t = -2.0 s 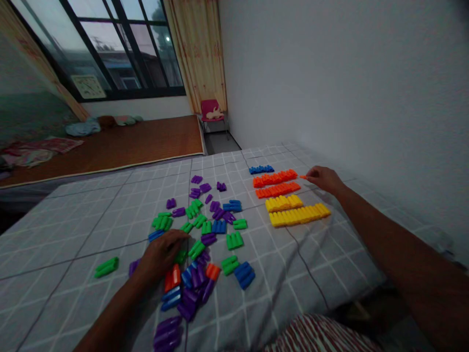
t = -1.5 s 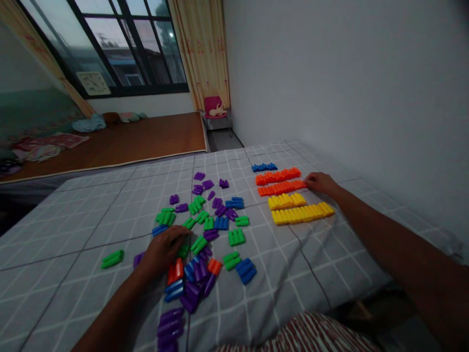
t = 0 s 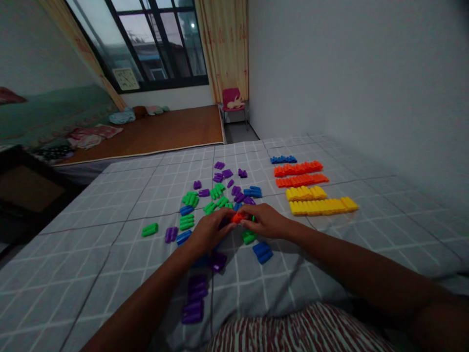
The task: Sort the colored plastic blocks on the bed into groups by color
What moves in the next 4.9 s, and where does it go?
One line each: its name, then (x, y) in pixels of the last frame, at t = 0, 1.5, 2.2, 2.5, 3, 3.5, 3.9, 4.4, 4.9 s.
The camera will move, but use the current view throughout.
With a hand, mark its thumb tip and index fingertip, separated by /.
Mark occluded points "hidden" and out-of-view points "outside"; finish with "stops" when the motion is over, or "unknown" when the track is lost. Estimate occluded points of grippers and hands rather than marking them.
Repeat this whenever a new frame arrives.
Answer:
orange block: (199, 246) (199, 246) (199, 246) (199, 246) (234, 198) (310, 161) (322, 152) (306, 162) (304, 163)
blue block: (262, 252) (262, 252) (262, 252) (262, 252) (262, 252) (262, 252) (262, 252) (249, 232) (246, 231)
purple block: (197, 287) (197, 287) (197, 287) (197, 287) (197, 287) (197, 271) (200, 256) (203, 239) (201, 240)
left hand: (234, 225)/(237, 218) (196, 208)/(198, 206) (191, 212)/(194, 211) (198, 215)/(203, 214) (198, 264)/(211, 245) (191, 275)/(207, 268) (224, 233)/(232, 225) (253, 242)/(261, 239) (245, 244)/(258, 233)
right hand: (245, 222)/(239, 218) (291, 185)/(285, 175) (279, 184)/(278, 176) (216, 239)/(207, 240) (236, 201)/(229, 200) (315, 159)/(310, 162) (319, 155)/(315, 148) (310, 165)/(301, 158) (309, 168)/(299, 160)

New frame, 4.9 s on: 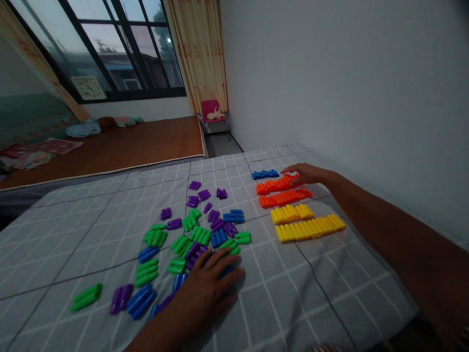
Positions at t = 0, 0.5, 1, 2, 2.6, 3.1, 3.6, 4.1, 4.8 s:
purple block: hidden hidden hidden hidden (238, 194) (311, 262) (298, 255) stops
blue block: (229, 273) (224, 244) (213, 250) (217, 258) (217, 258) (217, 258) (217, 258) (217, 258) hidden
left hand: (229, 292)/(244, 274) (229, 259)/(238, 245) (213, 271)/(225, 261) (179, 240)/(186, 233) (178, 239)/(183, 233) (179, 239)/(183, 232) (178, 237)/(183, 228) (231, 215)/(236, 208) (260, 194)/(255, 183)
right hand: (293, 183)/(282, 175) (261, 192)/(255, 192) (252, 179)/(249, 180) (207, 211)/(207, 204) (237, 201)/(231, 193) (318, 278)/(297, 248) (307, 268)/(298, 250) (311, 188)/(306, 185) (296, 187)/(288, 174)

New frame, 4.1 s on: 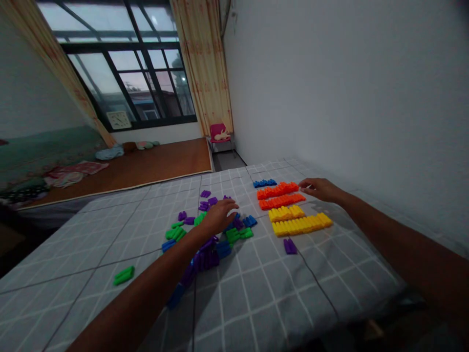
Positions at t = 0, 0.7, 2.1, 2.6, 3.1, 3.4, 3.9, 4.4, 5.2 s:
long row of yellow blocks: (302, 224) (302, 224) (302, 224) (302, 224) (302, 224) (299, 225) (296, 217) stops
purple block: (290, 246) (290, 246) (290, 246) (290, 246) (290, 246) (290, 246) (290, 246) (290, 244) (304, 189)
left hand: (235, 214)/(239, 209) (260, 200)/(257, 191) (262, 214)/(260, 199) (268, 208)/(263, 200) (273, 222)/(271, 204) (285, 239)/(279, 210) (283, 227)/(277, 206) (259, 223)/(260, 207) (194, 229)/(195, 224)
right hand: (302, 191)/(298, 190) (293, 193)/(285, 183) (300, 205)/(294, 195) (294, 201)/(290, 194) (316, 219)/(307, 206) (314, 233)/(305, 215) (306, 223)/(299, 210) (293, 259)/(284, 245) (307, 192)/(299, 189)

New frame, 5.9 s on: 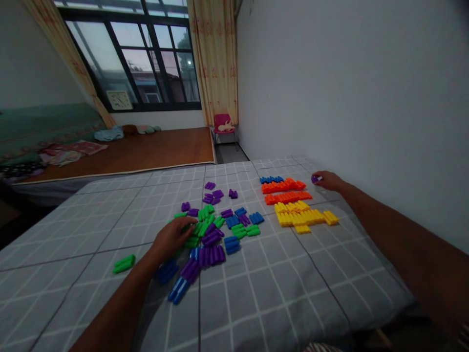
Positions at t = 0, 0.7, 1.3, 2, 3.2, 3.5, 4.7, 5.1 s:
purple block: (316, 179) (312, 173) (320, 193) stops
purple block: hidden hidden hidden (207, 241) (327, 191) stops
purple block: hidden hidden hidden hidden hidden hidden (271, 199) (301, 190)
left hand: (195, 227)/(198, 222) (197, 231)/(200, 227) (197, 230)/(200, 226) (191, 228)/(196, 226) (191, 227)/(192, 223) (195, 225)/(197, 222) (270, 203)/(263, 200) (280, 212)/(274, 212)
right hand: (314, 184)/(310, 179) (311, 178)/(306, 174) (326, 198)/(315, 192) (218, 242)/(206, 238) (327, 190)/(327, 194) (329, 189)/(326, 188) (273, 210)/(272, 194) (303, 198)/(297, 186)

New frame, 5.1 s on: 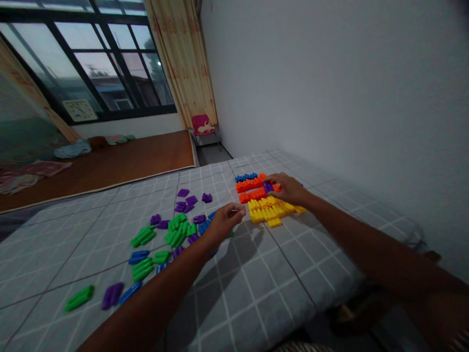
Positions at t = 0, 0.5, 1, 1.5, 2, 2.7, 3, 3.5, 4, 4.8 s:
purple block: (268, 187) (297, 180) (293, 183) (292, 183) (292, 183) (292, 183) (292, 183) hidden hidden hidden
purple block: hidden hidden hidden (178, 275) (178, 276) (287, 171) (305, 180) (301, 185) stops
purple block: hidden (217, 224) (217, 224) (217, 224) (217, 224) (217, 224) (217, 224) (217, 224) (218, 225) (281, 165)
left hand: (246, 213)/(243, 213) (201, 223)/(202, 222) (193, 228)/(194, 226) (179, 240)/(188, 238) (174, 240)/(183, 235) (177, 237)/(180, 234) (180, 237)/(182, 234) (176, 237)/(180, 234) (176, 240)/(185, 236) (171, 240)/(175, 236)
right hand: (272, 193)/(265, 183) (301, 185)/(292, 180) (295, 189)/(288, 181) (233, 211)/(228, 212) (184, 287)/(173, 273) (288, 174)/(286, 171) (307, 184)/(305, 180) (307, 182)/(299, 175) (222, 224)/(215, 229) (277, 174)/(275, 170)

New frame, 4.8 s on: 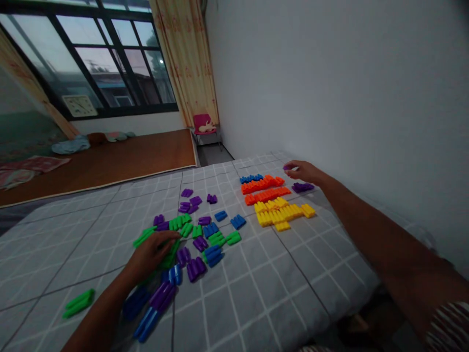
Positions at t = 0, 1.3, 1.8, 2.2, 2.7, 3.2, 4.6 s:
small purple block: (212, 198) (212, 198) (211, 198) (201, 206) (263, 163) (308, 176) (290, 180)
left hand: (176, 242)/(180, 238) (178, 244)/(187, 237) (177, 240)/(183, 234) (198, 214)/(198, 208) (198, 225)/(199, 223) (182, 232)/(184, 231) (184, 233)/(185, 233)
right hand: (284, 176)/(282, 172) (232, 203)/(230, 203) (213, 206)/(207, 200) (207, 216)/(198, 203) (264, 171)/(261, 162) (314, 181)/(304, 177) (295, 178)/(286, 177)

